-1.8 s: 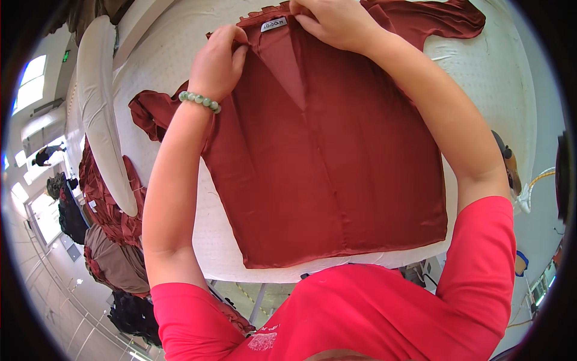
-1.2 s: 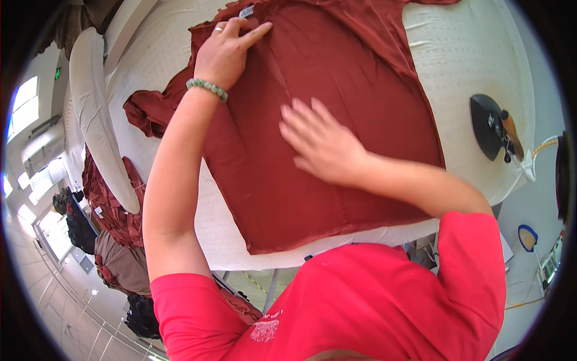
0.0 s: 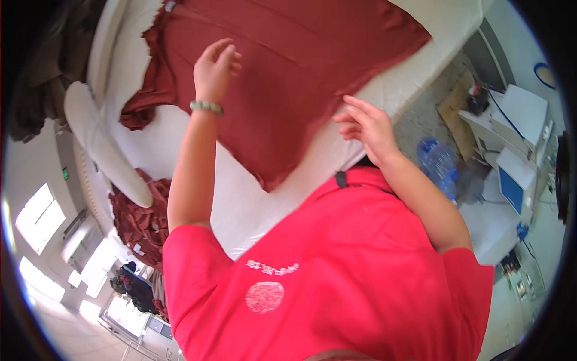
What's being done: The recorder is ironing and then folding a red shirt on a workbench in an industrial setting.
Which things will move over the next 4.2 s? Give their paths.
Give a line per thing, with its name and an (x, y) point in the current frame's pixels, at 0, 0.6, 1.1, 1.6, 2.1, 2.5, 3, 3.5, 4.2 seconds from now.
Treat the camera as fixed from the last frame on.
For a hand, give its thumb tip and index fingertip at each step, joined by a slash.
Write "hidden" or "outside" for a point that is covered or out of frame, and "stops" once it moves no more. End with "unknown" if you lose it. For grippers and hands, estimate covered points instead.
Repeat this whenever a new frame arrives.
dark red satin shirt: (270, 61) (266, 60) (269, 57) (266, 63) (257, 56) (260, 53) (260, 54) (253, 48) (249, 44)
left hand: (232, 48)/(234, 45) (206, 20)/(206, 25) (217, 27)/(213, 31) (223, 29)/(216, 36) (270, 111)/(257, 94) (268, 133)/(253, 116) (219, 105)/(200, 98) (189, 74)/(173, 64) (189, 38)/(185, 20)
right hand: (350, 107)/(343, 100) (346, 103)/(343, 96) (336, 98)/(333, 107) (335, 101)/(337, 114) (337, 101)/(342, 115) (341, 78)/(339, 63) (272, 23)/(253, 6) (227, 20)/(206, 10) (204, 27)/(187, 7)

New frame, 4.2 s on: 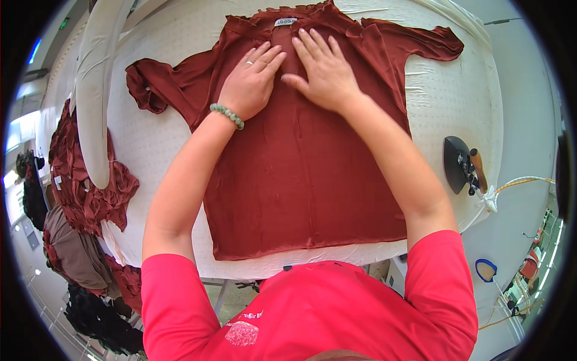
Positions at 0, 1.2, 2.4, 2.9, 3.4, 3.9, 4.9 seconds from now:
dark red satin shirt: (302, 135) (297, 149) (309, 156) (310, 160) (308, 172) (301, 168) (308, 169)
left hand: (265, 71)/(282, 51) (247, 141)/(239, 119) (314, 250)/(318, 237) (307, 247)/(312, 236) (310, 251)/(314, 240) (217, 240)/(211, 241) (312, 240)/(313, 224)
right hand: (287, 78)/(297, 39) (302, 157)/(309, 129) (406, 218)/(409, 218) (411, 210)/(413, 210) (314, 229)/(321, 223) (318, 233)/(327, 226) (330, 237)/(332, 228)

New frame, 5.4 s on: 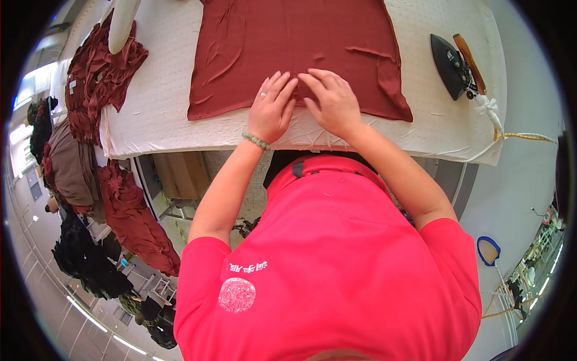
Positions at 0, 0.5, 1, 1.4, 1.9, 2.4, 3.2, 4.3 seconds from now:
dark red satin shirt: (293, 32) (302, 32) (304, 43) (307, 40) (307, 43) (305, 49) (304, 55) (298, 48)
black steam iron with wooden handle: (454, 66) (454, 66) (454, 66) (455, 73) outside outside outside outside
left hand: (293, 103)/(295, 82) (264, 30)/(266, 11) outside outside outside outside outside outside
right hand: (307, 97)/(305, 77) (324, 32)/(336, 10) (373, 11)/outside (460, 69)/(472, 72) outside/(354, 3) outside outside outside

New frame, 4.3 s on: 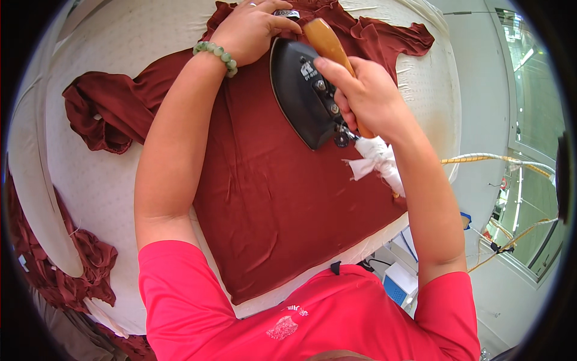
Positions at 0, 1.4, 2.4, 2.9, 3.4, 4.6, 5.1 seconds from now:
dark red satin shirt: (284, 158) (288, 176) (288, 176) (296, 145) (284, 140) (284, 156) (293, 170)
black steam iron with wooden handle: (308, 88) (334, 205) (421, 146) (436, 160) (436, 160) (395, 213) (356, 230)
left hand: (273, 23)/(294, 25) outside (449, 341)/(450, 343) (375, 255)/(372, 249) (337, 242)/(328, 232) (316, 233)/(317, 238) (317, 234)/(321, 239)
right hand: (316, 63)/(335, 90) (344, 211)/(351, 193) (427, 142)/(427, 136) (394, 194)/(398, 190) (394, 189)/(396, 188) (405, 214)/(407, 200) (366, 234)/(370, 217)

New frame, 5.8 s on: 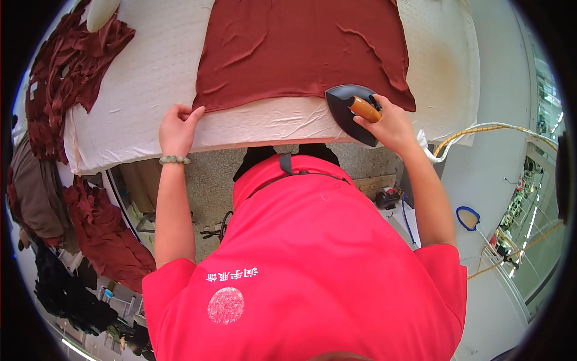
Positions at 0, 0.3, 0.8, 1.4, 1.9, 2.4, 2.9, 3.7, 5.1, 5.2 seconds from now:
dark red satin shirt: (302, 25) (293, 31) (292, 35) (297, 39) (297, 38) (303, 37) (319, 47) (315, 50) stops
black steam iron with wooden handle: (354, 112) (300, 108) (254, 103) (348, 116) (291, 110) (353, 110) (373, 105) (371, 105) (356, 92) (354, 95)
left hand: (196, 107)/(184, 111) (201, 108)/(195, 114) (199, 111)/(193, 115) (206, 109)/(196, 113) (200, 109)/(195, 116) (270, 98)/(267, 81) (310, 94)/(314, 102) (313, 87)/(316, 98) (313, 94)/(309, 103) (313, 95)/(308, 104)
right hand: (357, 117)/(375, 96) (291, 117)/(322, 90) (226, 128)/(260, 110) (347, 119)/(371, 112) (292, 122)/(312, 105) (354, 118)/(371, 96) (368, 114)/(384, 91) (363, 111)/(380, 89) (346, 96)/(362, 77) (346, 98)/(359, 79)

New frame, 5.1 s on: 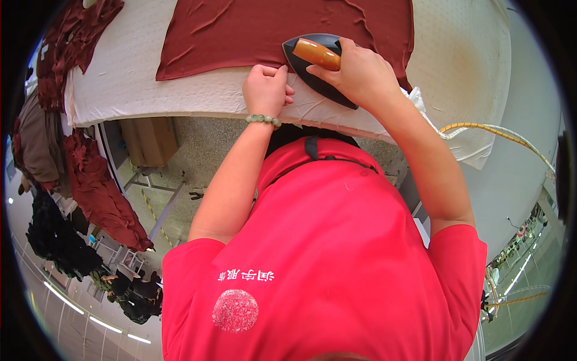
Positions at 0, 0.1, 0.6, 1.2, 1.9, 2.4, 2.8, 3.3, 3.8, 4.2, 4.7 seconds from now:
dark red satin shirt: (288, 14) (288, 17) (289, 9) outside outside outside outside outside outside outside outside
black steam iron with wooden handle: (321, 65) (319, 68) (321, 81) outside (472, 73) stops
left hand: (285, 66)/(280, 76) (285, 67)/(279, 77) (214, 71)/(214, 78) (225, 64)/(225, 79) (225, 66)/(229, 74) outside outside outside outside outside outside
right hand: (314, 69)/(343, 51) (315, 73)/(340, 54) (334, 100)/(342, 79) (334, 16)/outside (447, 88)/(454, 83) (402, 111)/(408, 104) (402, 118)/(408, 113) (402, 117)/(404, 111) (391, 109)/(391, 110) (382, 107)/(377, 112) (385, 109)/(382, 115)

